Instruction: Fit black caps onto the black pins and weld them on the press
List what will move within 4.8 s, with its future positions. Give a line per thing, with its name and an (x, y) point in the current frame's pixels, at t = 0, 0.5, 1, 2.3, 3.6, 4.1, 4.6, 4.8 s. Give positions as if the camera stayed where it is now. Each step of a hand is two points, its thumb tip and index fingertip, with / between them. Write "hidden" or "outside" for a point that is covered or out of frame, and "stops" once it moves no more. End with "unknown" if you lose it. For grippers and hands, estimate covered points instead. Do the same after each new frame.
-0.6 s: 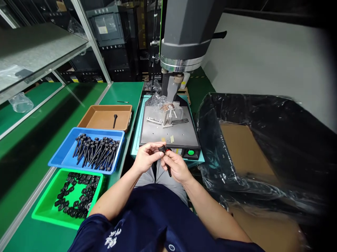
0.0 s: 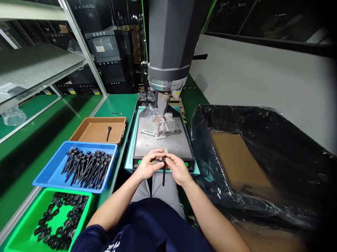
black pin: (164, 170) (163, 145) (161, 129) (161, 126) stops
black cap: (164, 159) (164, 136) (162, 124) (161, 119) stops
left hand: (164, 163)/(165, 155) (163, 133)/(160, 124) (155, 127)/(153, 124) (156, 127)/(153, 123) (156, 124)/(157, 121) (165, 130)/(166, 119) (164, 132)/(165, 120) (160, 135)/(164, 120)
right hand: (166, 157)/(162, 153) (165, 137)/(165, 134) (163, 126)/(163, 121) (174, 118)/(173, 118) (167, 118)/(168, 114) (165, 116)/(165, 116) (166, 119)/(163, 115) (165, 122)/(161, 117)

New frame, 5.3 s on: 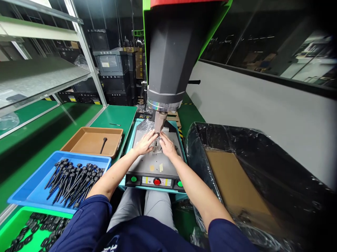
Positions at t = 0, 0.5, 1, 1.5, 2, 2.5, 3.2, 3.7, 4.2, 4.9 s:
black pin: (157, 141) (157, 141) (157, 141) (157, 141) (157, 141) hidden hidden (160, 141) (166, 146) (163, 171)
black cap: (158, 135) (158, 135) (158, 135) (158, 135) hidden hidden hidden (160, 138) (165, 144) (161, 171)
left hand: (152, 147)/(157, 135) (151, 147)/(157, 134) (137, 159)/(132, 147) (132, 178)/(128, 169) (133, 180)/(128, 170) (133, 176)/(126, 167) (166, 152)/(163, 139) (163, 148)/(160, 136) (165, 151)/(165, 141) (160, 176)/(162, 176)
right hand: (161, 140)/(158, 133) (162, 138)/(159, 132) (182, 162)/(182, 156) (181, 185)/(189, 176) (182, 186)/(189, 176) (182, 186)/(190, 177) (171, 161)/(171, 157) (159, 138)/(158, 133) (165, 144)/(166, 141) (156, 176)/(162, 168)

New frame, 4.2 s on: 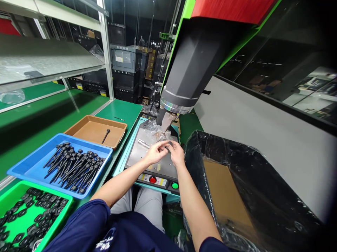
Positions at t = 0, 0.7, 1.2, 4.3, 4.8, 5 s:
black pin: (168, 146) (163, 168) (149, 168) hidden hidden hidden
black cap: (168, 143) (163, 167) (148, 166) hidden hidden hidden
left hand: (167, 151)/(168, 141) (160, 172)/(162, 173) (140, 183)/(141, 182) (31, 205)/(35, 199) (53, 206)/(59, 201) (53, 206)/(56, 204)
right hand: (168, 144)/(169, 141) (158, 171)/(164, 165) (138, 173)/(144, 160) unknown

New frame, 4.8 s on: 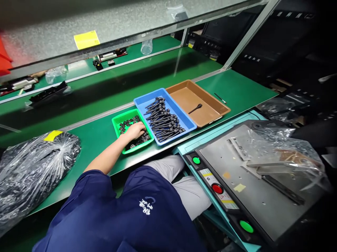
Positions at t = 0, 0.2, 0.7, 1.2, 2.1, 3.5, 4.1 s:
black pin: hidden hidden (187, 169) (187, 173) (208, 184) (271, 197) (307, 172)
black cap: hidden (142, 130) (164, 142) (193, 166) (212, 178) (289, 192) (320, 168)
clear plastic film: (284, 150) (284, 150) (284, 150) (284, 150) (284, 150) (284, 150) (291, 144)
left hand: (144, 132)/(146, 131) (143, 132)/(144, 132) (162, 145)/(164, 141) (190, 168)/(193, 165) (210, 178)/(211, 176) (270, 189)/(282, 172) (310, 169)/(311, 147)

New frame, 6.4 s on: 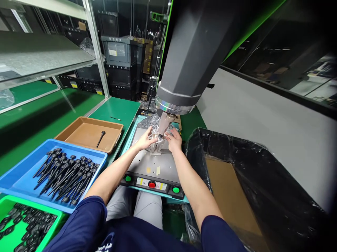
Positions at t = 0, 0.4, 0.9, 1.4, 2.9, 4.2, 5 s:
left hand: (158, 139)/(151, 126) (149, 136)/(144, 128) (163, 151)/(164, 136) (160, 150)/(164, 138) (162, 149)/(164, 137) (139, 162)/(140, 154) (163, 151)/(164, 138)
right hand: (168, 134)/(172, 127) (168, 134)/(172, 129) (168, 134)/(172, 130) (165, 135)/(168, 134) (172, 163)/(174, 157) (178, 185)/(185, 180) (178, 184)/(185, 179)

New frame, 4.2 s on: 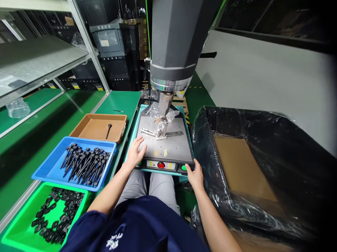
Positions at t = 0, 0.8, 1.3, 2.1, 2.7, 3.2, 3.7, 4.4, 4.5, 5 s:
left hand: (145, 147)/(145, 140) (167, 134)/(166, 121) (167, 134)/(167, 122) (166, 133)/(167, 121) (146, 146)/(144, 136) (137, 160)/(132, 150) (137, 162)/(134, 154) (138, 162)/(133, 154) (137, 162)/(133, 154) (151, 145)/(148, 135)

